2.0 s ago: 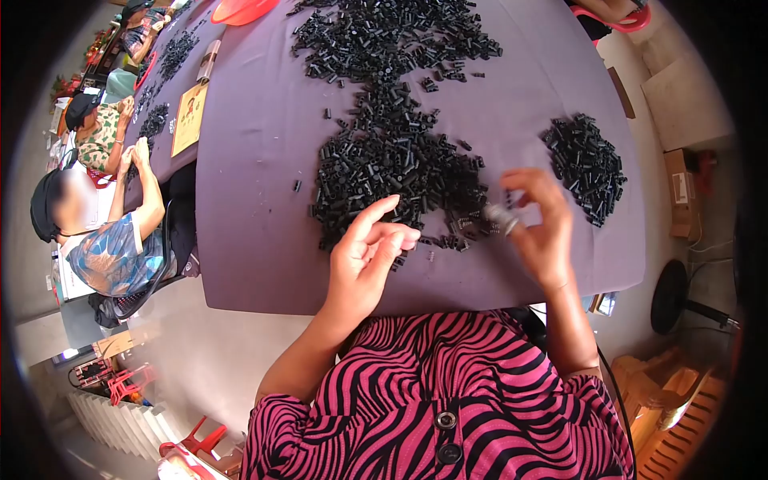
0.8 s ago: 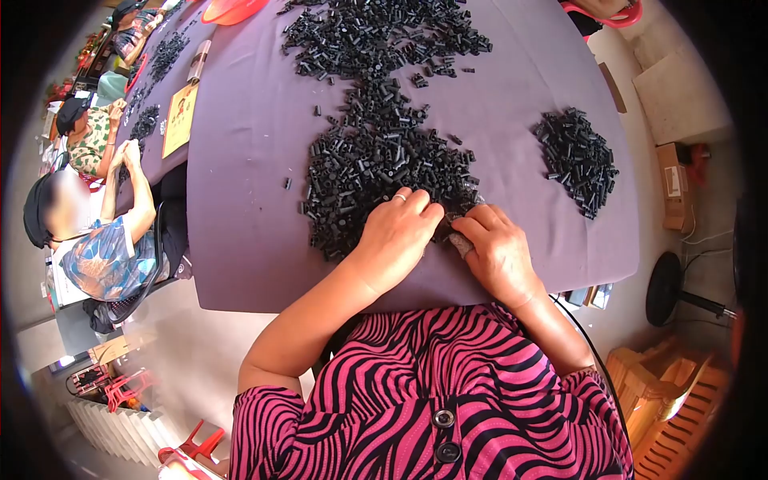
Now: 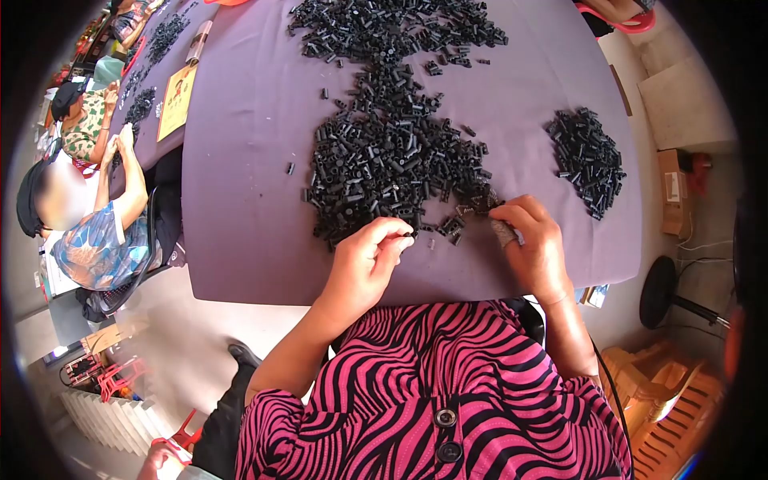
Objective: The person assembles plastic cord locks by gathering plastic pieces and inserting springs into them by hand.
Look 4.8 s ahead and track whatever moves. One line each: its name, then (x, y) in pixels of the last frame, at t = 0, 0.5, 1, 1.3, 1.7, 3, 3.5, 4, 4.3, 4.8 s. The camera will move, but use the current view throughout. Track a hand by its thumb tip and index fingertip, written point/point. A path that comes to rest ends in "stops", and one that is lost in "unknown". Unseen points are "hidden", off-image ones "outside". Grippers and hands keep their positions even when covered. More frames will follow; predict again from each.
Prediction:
black plastic cord lock: (412, 234) (408, 241) (415, 229) (420, 220) (404, 230) (403, 243) (421, 244) (424, 249) (427, 268) (408, 261)
left hand: (405, 242)/(409, 230) (407, 247)/(405, 239) (426, 235)/(429, 223) (420, 225)/(422, 214) (398, 235)/(408, 222) (394, 247)/(402, 234) (414, 252)/(420, 237) (418, 255)/(422, 241) (425, 274)/(432, 263) (409, 270)/(413, 258)
right hand: (503, 233)/(495, 213) (480, 248)/(470, 230) (486, 250)/(480, 231) (464, 259)/(455, 244) (443, 252)/(444, 247) (455, 249)/(454, 236) (447, 247)/(449, 238) (442, 253)/(446, 242) (441, 277)/(441, 264) (460, 240)/(455, 222)

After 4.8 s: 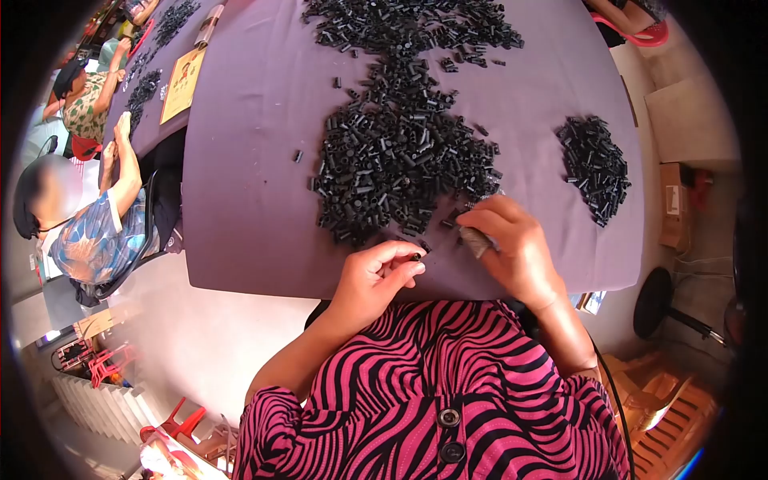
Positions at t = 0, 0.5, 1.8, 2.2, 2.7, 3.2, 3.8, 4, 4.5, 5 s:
black plastic cord lock: (415, 257) (412, 251) (429, 244) (439, 244) (441, 247) (440, 248) (444, 233) (451, 233) (449, 242) (492, 218)
left hand: (416, 266)/(421, 254) (411, 259)/(412, 249) (428, 252)/(432, 241) (442, 252)/(445, 240) (444, 255)/(447, 243) (441, 254)/(445, 242) (439, 240)/(444, 231) (446, 237)/(450, 227) (441, 241)/(455, 238) (452, 256)/(461, 252)
right hand: (470, 238)/(467, 220) (450, 240)/(445, 228) (454, 239)/(446, 228) (464, 244)/(456, 233) (463, 250)/(459, 240) (465, 254)/(459, 241) (469, 253)/(458, 198) (466, 257)/(458, 198) (447, 259)/(451, 217) (447, 270)/(453, 242)

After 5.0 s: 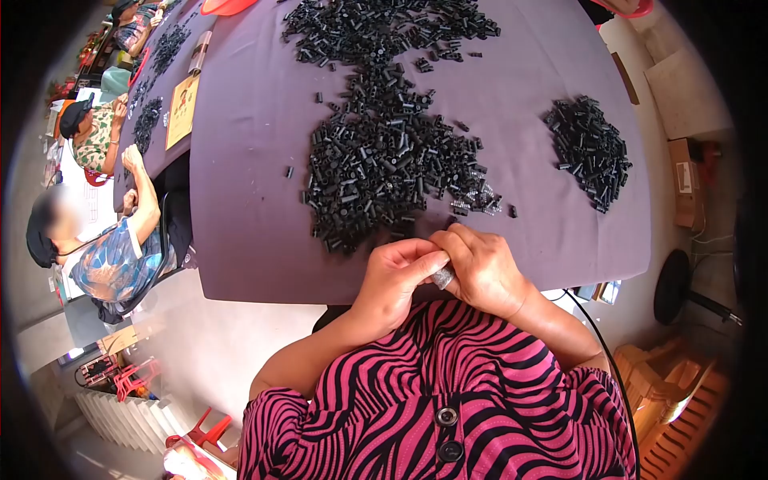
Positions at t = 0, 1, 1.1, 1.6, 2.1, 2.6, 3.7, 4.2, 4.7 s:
black plastic cord lock: (480, 215) (552, 165) stops
left hand: (436, 257)/(446, 252) (382, 197)/(381, 185) (381, 196)/(381, 185) (378, 240)/(379, 232) (410, 225)/(410, 214) (418, 240)/(418, 232) (378, 221)/(380, 206) (385, 171)/(388, 151) (379, 203)/(376, 191)
right hand: (434, 271)/(436, 242) (496, 226)/(497, 209) (474, 231)/(473, 212) (496, 238)/(495, 211) (447, 197)/(441, 167) (444, 244)/(441, 226) (436, 229)/(422, 209) (442, 234)/(427, 212) (442, 231)/(430, 211)

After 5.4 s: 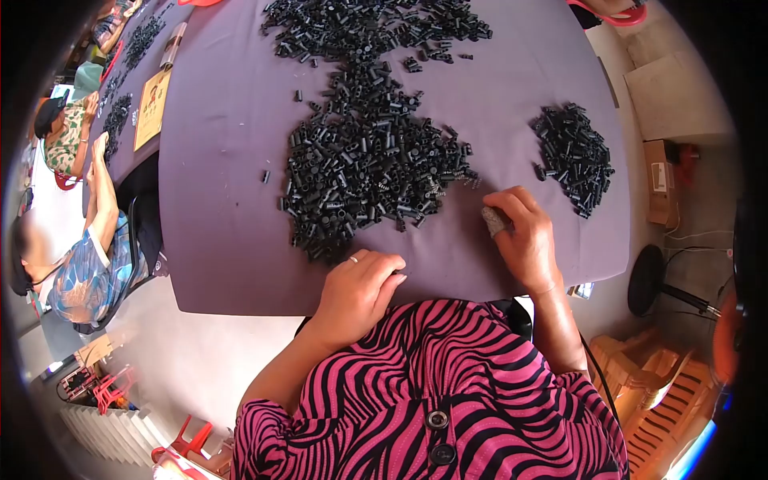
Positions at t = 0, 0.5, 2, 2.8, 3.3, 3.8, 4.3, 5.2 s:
black plastic cord lock plunger: hidden hidden hidden (415, 254) (391, 247) hidden hidden (410, 243)
left hand: (399, 276)/(397, 264) (400, 271)/(395, 259) (396, 271)/(395, 257) (418, 263)/(421, 250) (396, 256)/(405, 240) (392, 262)/(405, 250) (404, 258)/(410, 247) (416, 252)/(413, 234)
right hand: (498, 224)/(490, 201) (472, 215)/(461, 200) (476, 219)/(467, 193) (453, 248)/(455, 237) (486, 215)/(479, 192) (470, 198)/(468, 187) (490, 200)/(489, 183) (435, 245)/(425, 227)

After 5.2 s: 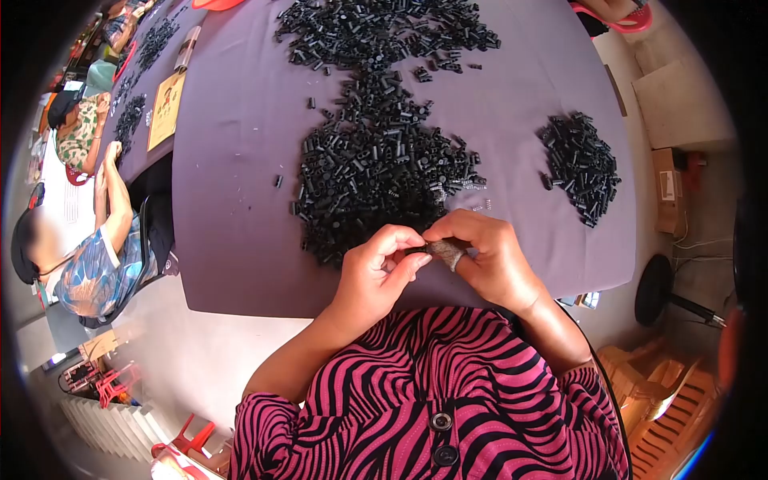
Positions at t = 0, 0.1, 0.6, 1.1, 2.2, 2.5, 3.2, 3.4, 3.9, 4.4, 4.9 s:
black plastic cord lock plunger: (418, 250) (415, 249) (427, 247) hidden hidden hidden hidden hidden (393, 249) stops
left hand: (423, 258)/(421, 240) (421, 256)/(415, 241) (426, 252)/(424, 243) (407, 248)/(404, 230) (404, 260)/(412, 251) (392, 255)/(400, 247) (395, 258)/(401, 249) (394, 259)/(400, 250) (396, 253)/(401, 245) (394, 253)/(399, 245) (400, 252)/(406, 241)
right hand: (442, 251)/(433, 234) (440, 258)/(429, 241) (451, 253)/(438, 243) (428, 272)/(413, 238) (465, 228)/(455, 214) (484, 226)/(468, 206) (464, 219)/(454, 203) (459, 235)/(452, 217) (471, 227)/(461, 205) (458, 220)/(453, 206) (444, 248)/(437, 235)

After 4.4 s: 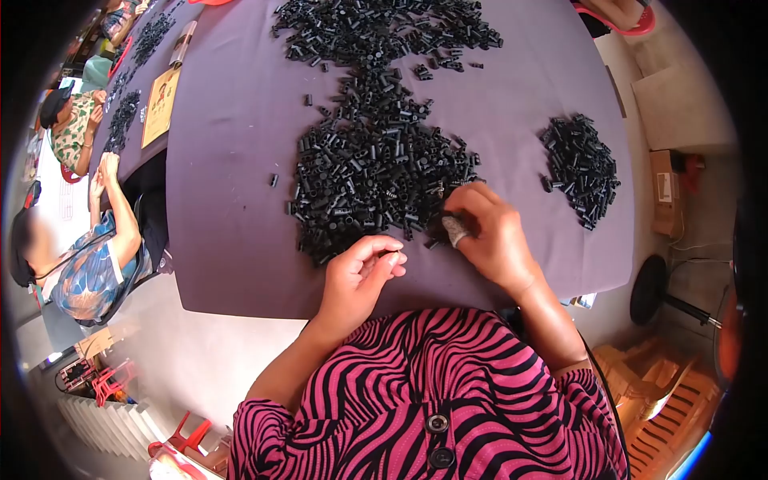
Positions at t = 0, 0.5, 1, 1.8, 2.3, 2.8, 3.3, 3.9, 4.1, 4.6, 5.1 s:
black plastic cord lock plunger: (391, 251) (392, 251) (401, 244) hidden hidden (423, 249) (432, 263) (444, 276) (448, 280) (455, 288) hidden
black plastic cord lock barrel: hidden hidden hidden hidden hidden (444, 250) (442, 263) (454, 280) (458, 284) (466, 295) hidden
left hand: (392, 256)/(397, 247) (398, 255)/(404, 243) (404, 249)/(410, 230) (401, 244)/(402, 216) (398, 244)/(404, 214) (409, 255)/(432, 248) (418, 258)/(442, 256) (439, 295)/(451, 292) (441, 296)/(452, 294) (443, 292)/(452, 291) (422, 251)/(425, 240)
right hand: (457, 222)/(452, 208) (444, 251)/(437, 239) (423, 263)/(415, 247) (406, 266)/(404, 231) (415, 268)/(405, 234) (430, 268)/(412, 237) (434, 274)/(424, 247) (437, 308)/(439, 273) (439, 308)/(440, 276) (451, 302)/(452, 270) (566, 206)/(578, 176)

